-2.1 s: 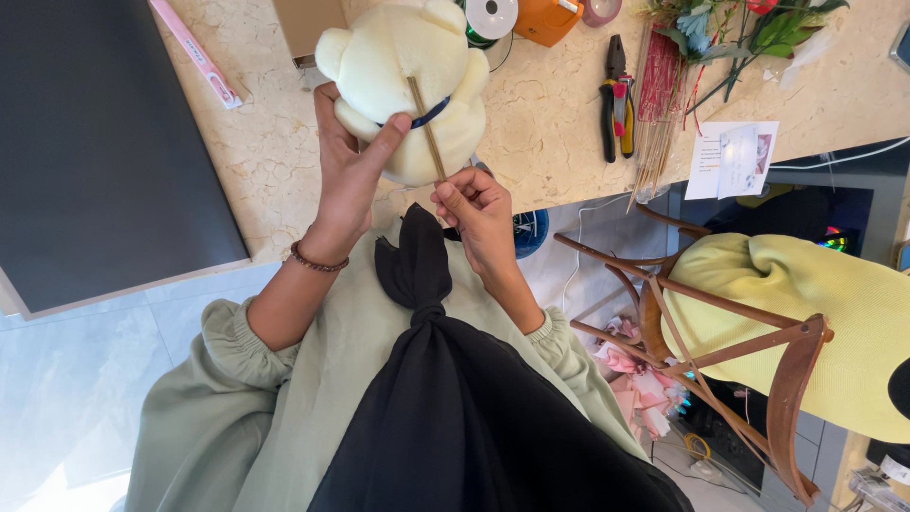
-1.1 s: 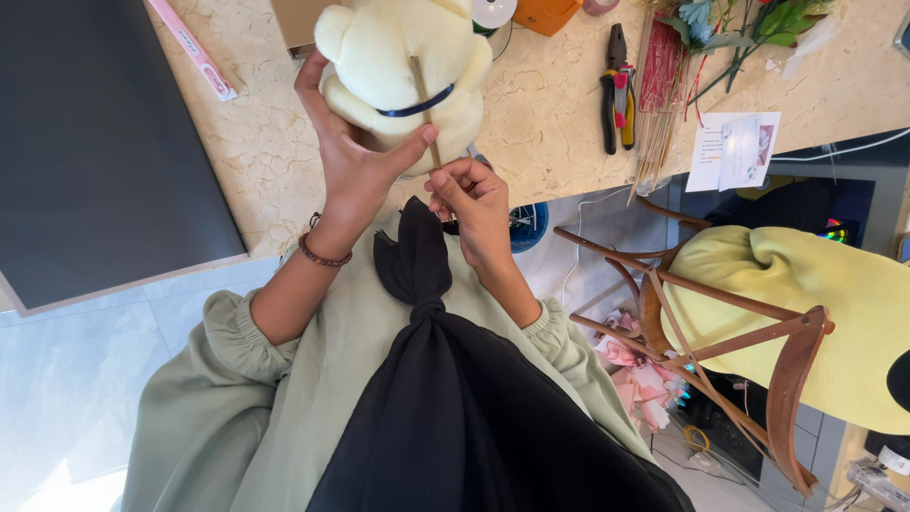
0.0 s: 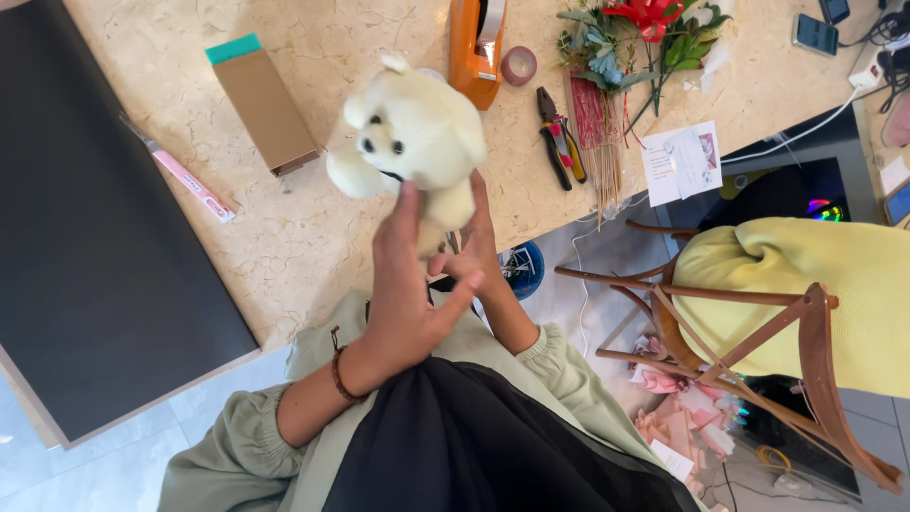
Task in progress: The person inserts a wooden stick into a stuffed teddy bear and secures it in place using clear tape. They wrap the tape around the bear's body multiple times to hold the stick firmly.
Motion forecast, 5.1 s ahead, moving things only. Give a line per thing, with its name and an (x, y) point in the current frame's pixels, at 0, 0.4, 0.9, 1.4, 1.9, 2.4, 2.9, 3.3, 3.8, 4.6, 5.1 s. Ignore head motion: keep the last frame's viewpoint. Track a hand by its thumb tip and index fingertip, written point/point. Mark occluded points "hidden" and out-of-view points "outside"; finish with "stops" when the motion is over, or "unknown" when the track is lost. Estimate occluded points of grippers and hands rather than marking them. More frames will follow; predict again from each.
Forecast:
cream teddy bear with navy ribbon: (415, 154) (440, 203) (406, 197) (353, 142) (362, 150) (321, 210) (342, 154) (327, 156) (328, 175) (315, 187) (329, 223)
thin wooden sticks: (454, 239) hidden hidden hidden hidden hidden (282, 111) (260, 109) (259, 127) (266, 148) (291, 170)
left hand: (477, 280)/(402, 188) (463, 296)/(465, 264) (413, 248)/(397, 184) (371, 177)/(359, 134) (379, 182)/(365, 139) (306, 205)/(273, 167) (325, 127)/(324, 126) (308, 128)/(313, 129) (299, 148)/(312, 142) (288, 150)/(302, 156) (320, 189)/(336, 194)
right hand: (427, 288)/(466, 167) (445, 235)/(442, 207) (423, 226)/(416, 182) (428, 222)/(411, 194) (397, 226)/(393, 221) (498, 79)/(502, 71) (486, 111)/(482, 112) (528, 51)/(519, 50) (385, 212)/(451, 130) (454, 158)/(441, 168) (361, 222)/(314, 201)

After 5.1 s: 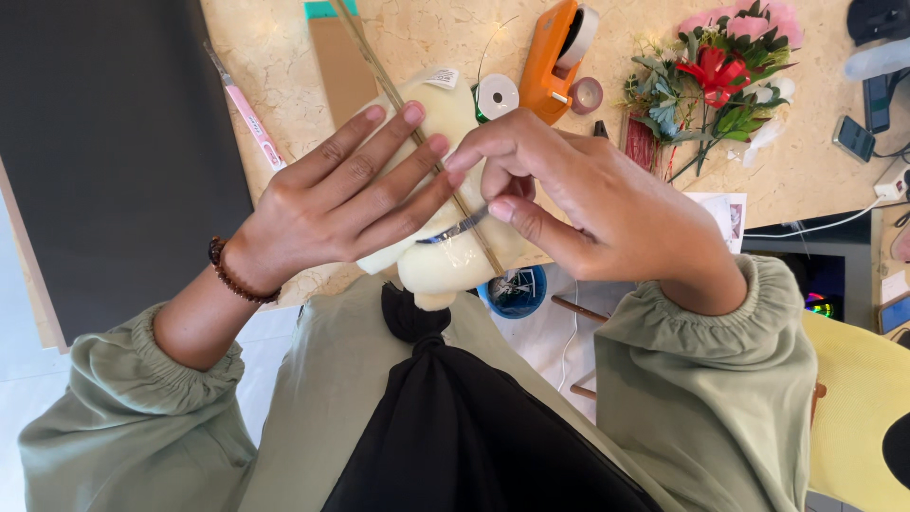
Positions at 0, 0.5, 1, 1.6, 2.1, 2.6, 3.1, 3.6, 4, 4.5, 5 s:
cream teddy bear with navy ribbon: (434, 192) (432, 200) (434, 178) (405, 157) (395, 141) (386, 137) (377, 136) (376, 132) (374, 133) (375, 137) (363, 154)
thin wooden sticks: (415, 134) (403, 142) (401, 119) (349, 103) (340, 93) (336, 96) (332, 96) (335, 94) (331, 95) (325, 97) (305, 109)
left hand: (430, 158)/(455, 167) (443, 173)/(444, 169) (437, 146)/(453, 148) (386, 131)/(396, 126) (359, 111)/(377, 111) (349, 112)/(364, 105) (343, 113)/(358, 103) (341, 111)/(357, 101) (338, 116)/(354, 105) (343, 114)/(354, 107) (328, 125)/(339, 124)
right hand: (492, 197)/(456, 167) (446, 225)/(482, 140) (457, 216)/(483, 196) (602, 92)/(619, 80) (578, 95)/(575, 93) (562, 68)/(580, 76) (565, 64)/(579, 72) (569, 69)/(589, 66) (577, 94)/(580, 87) (550, 127)/(556, 131) (564, 122)/(565, 125)

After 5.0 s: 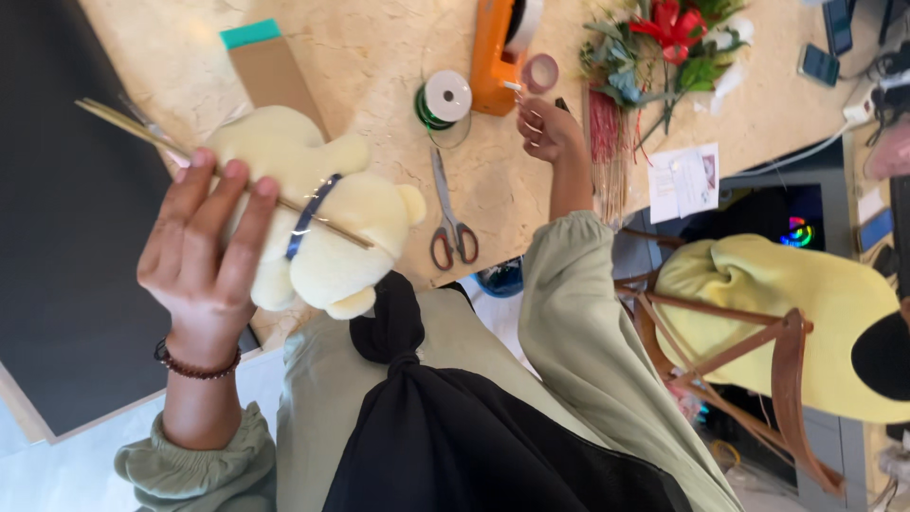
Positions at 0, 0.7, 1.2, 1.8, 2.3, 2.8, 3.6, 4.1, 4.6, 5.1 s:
cream teddy bear with navy ribbon: (301, 206) (316, 206) (368, 232) (365, 222) (348, 166) (332, 144) (328, 135) (337, 135) (362, 145) (355, 148)
thin wooden sticks: (225, 174) (244, 171) (318, 173) (296, 183) (363, 126) (344, 108) (342, 89) (353, 93) (395, 107) (398, 109)
left hand: (257, 181)/(267, 183) (276, 180)/(287, 182) (349, 193)/(370, 197) (333, 190)/(355, 208) (220, 181)/(176, 126) (354, 208)/(301, 147) (322, 182)/(292, 135) (330, 185)/(303, 137) (362, 196)/(332, 147) (365, 202)/(334, 151)
right hand: (521, 100)/(522, 102) (532, 110)/(520, 105) (440, 250)/(409, 214) (408, 275)/(393, 148) (407, 214)/(405, 123) (383, 194)/(399, 127) (514, 73)/(516, 76) (503, 100)/(503, 111) (420, 146)/(402, 92) (384, 166)/(373, 128)

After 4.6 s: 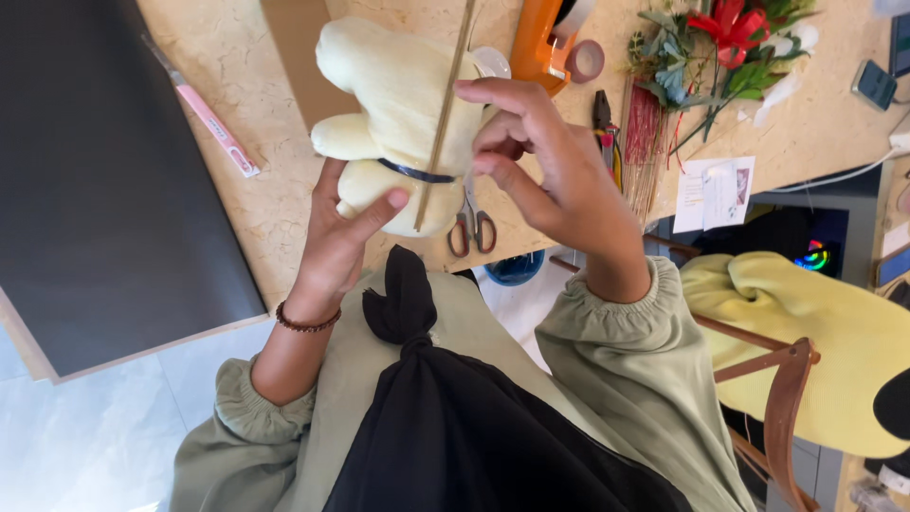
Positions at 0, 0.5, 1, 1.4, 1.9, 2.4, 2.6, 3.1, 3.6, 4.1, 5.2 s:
cream teddy bear with navy ribbon: (408, 135) (401, 139) (395, 136) (395, 139) (399, 146) (379, 136) (376, 128) (402, 125) (366, 94) (284, 105) (402, 205)
thin wooden sticks: (448, 100) (452, 103) (448, 103) (439, 100) (449, 108) (401, 93) (395, 86) (428, 92) (398, 65) (313, 73) hidden
left hand: (402, 190)/(375, 132) (406, 198)/(378, 137) (400, 200)/(372, 139) (392, 207)/(365, 137) (391, 214)/(380, 159) (358, 193)/(339, 131) (356, 182)/(338, 127) (382, 179)/(370, 128) (374, 153)/(327, 104) (363, 179)/(293, 128) (402, 205)/(415, 200)
right hand: (477, 151)/(468, 92) (440, 172)/(437, 132) (418, 162)/(442, 118) (413, 165)/(485, 85) (446, 181)/(431, 165) (563, 75)/(563, 75) (562, 69)/(556, 69) (539, 112)/(558, 104) (519, 131)/(515, 134) (420, 176)/(414, 188) (393, 265)/(443, 237)

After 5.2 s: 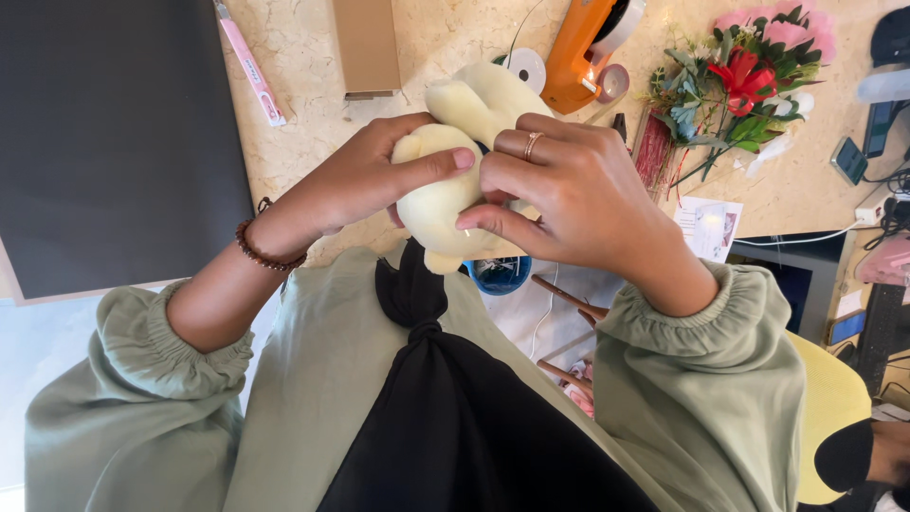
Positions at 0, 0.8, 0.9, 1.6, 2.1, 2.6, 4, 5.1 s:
cream teddy bear with navy ribbon: (466, 156) (476, 160) (478, 160) (479, 158) (482, 138) (444, 116) (466, 147) (460, 141)
thin wooden sticks: hidden (600, 142) (624, 141) (577, 140) (559, 107) (495, 73) (564, 112) (550, 115)
left hand: (470, 155)/(470, 161) (460, 246)/(473, 156) (460, 247)/(473, 157) (446, 242)/(473, 142) (461, 199)/(476, 125) (373, 191)/(416, 100) (447, 212)/(450, 129) (448, 218)/(446, 132)
right hand: (452, 211)/(503, 193) (432, 222)/(521, 200) (437, 215)/(539, 189) (495, 190)/(503, 170) (506, 146)/(495, 135) (602, 92)/(602, 91) (555, 147)/(526, 139) (471, 192)/(563, 76)

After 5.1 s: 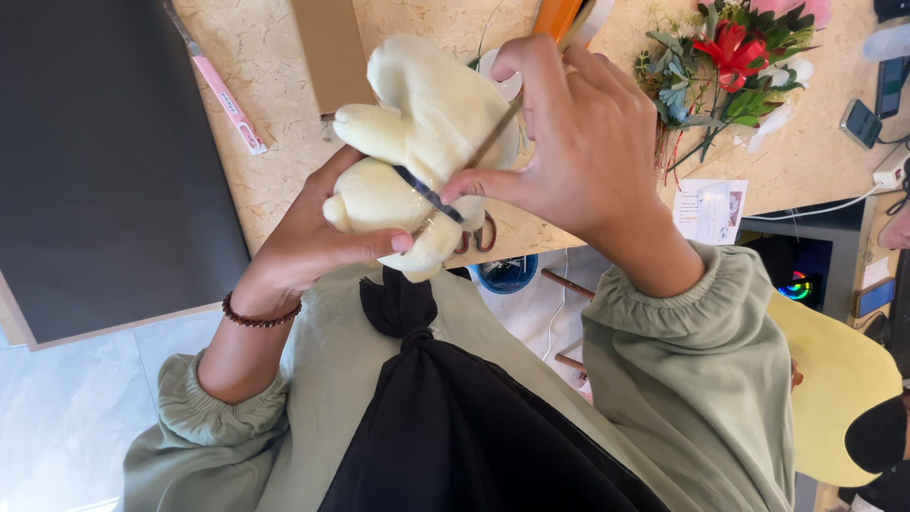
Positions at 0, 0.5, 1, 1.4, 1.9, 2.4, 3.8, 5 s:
cream teddy bear with navy ribbon: (419, 156) (424, 151) (425, 156) (429, 158) (430, 165) (406, 143) (420, 140) (434, 136)
thin wooden sticks: (505, 122) (505, 116) (502, 119) (505, 125) (492, 111) (445, 102) (487, 112) (498, 108)
left hand: (413, 236)/(408, 148) (408, 234)/(402, 139) (408, 239)/(402, 139) (399, 245)/(400, 146) (388, 224)/(401, 145) (366, 209)/(373, 136) (406, 230)/(385, 128) (422, 228)/(397, 130)
right hand: (432, 208)/(512, 82) (513, 134)/(511, 149) (461, 163)/(465, 146) (555, 170)/(536, 149) (585, 122)/(571, 91) (576, 77)/(568, 74) (500, 135)/(493, 156) (497, 121)/(519, 76)

